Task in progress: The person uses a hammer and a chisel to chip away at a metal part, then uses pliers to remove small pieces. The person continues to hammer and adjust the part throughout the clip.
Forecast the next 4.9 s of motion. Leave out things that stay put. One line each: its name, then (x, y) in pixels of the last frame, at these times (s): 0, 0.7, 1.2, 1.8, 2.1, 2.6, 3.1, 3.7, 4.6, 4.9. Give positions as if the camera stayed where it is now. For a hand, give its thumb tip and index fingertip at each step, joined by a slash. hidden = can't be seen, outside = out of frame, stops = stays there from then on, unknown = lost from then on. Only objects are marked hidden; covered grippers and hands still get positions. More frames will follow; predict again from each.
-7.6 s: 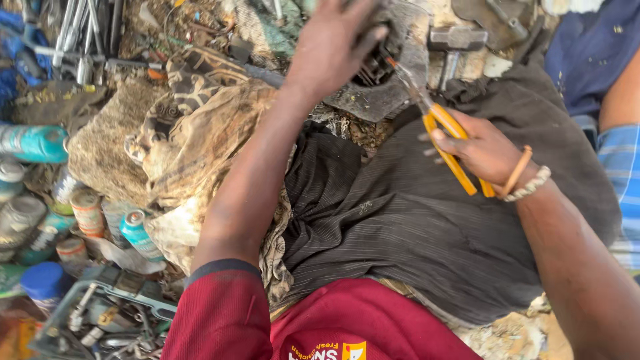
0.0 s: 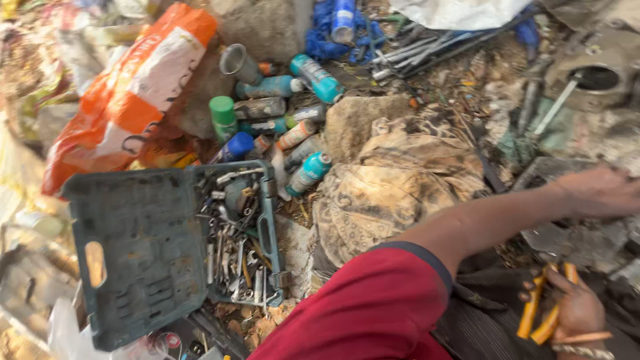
yellow-handled pliers: (552, 288) (557, 269) (557, 274) (565, 280) (568, 276) (565, 274) (565, 273) (565, 273) (559, 268) (564, 260)
small grey finned metal engine part: hidden hidden hidden (617, 202) (610, 209) (603, 214) (608, 220) (607, 223) hidden hidden
right hand: (550, 265)/(547, 268) (559, 249)/(549, 245) (556, 258)/(549, 251) (563, 264)/(558, 260) (566, 261)/(559, 257) (565, 260)/(559, 253) (561, 260)/(556, 261) (567, 258)/(553, 261) (553, 254)/(547, 253) (569, 245)/(555, 241)

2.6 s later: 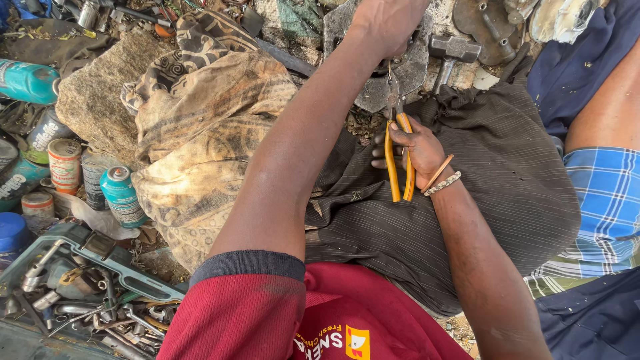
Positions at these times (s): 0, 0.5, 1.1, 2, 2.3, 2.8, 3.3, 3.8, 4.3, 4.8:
yellow-handled pliers: (398, 136) (398, 134) (398, 135) (392, 137) (392, 134) (386, 132) (380, 133) (403, 151) (415, 161) (427, 171)
small grey finned metal engine part: (394, 50) (399, 52) (400, 55) hidden hidden hidden hidden hidden hidden (375, 63)
left hand: (392, 30)/outside (396, 29)/(403, 18) (397, 32)/(398, 28) (397, 37)/(394, 33) (396, 38)/(396, 31) (398, 33)/(397, 23) (404, 19)/(406, 12) (397, 42)/(399, 27) unknown
right hand: (392, 125)/(385, 119) (389, 126)/(386, 126) (392, 122)/(385, 129) (381, 128)/(377, 128) (388, 117)/(376, 117) (392, 123)/(377, 120) (370, 125)/(369, 127) (388, 144)/(386, 133) (440, 188)/(452, 156) (418, 168)/(413, 167)

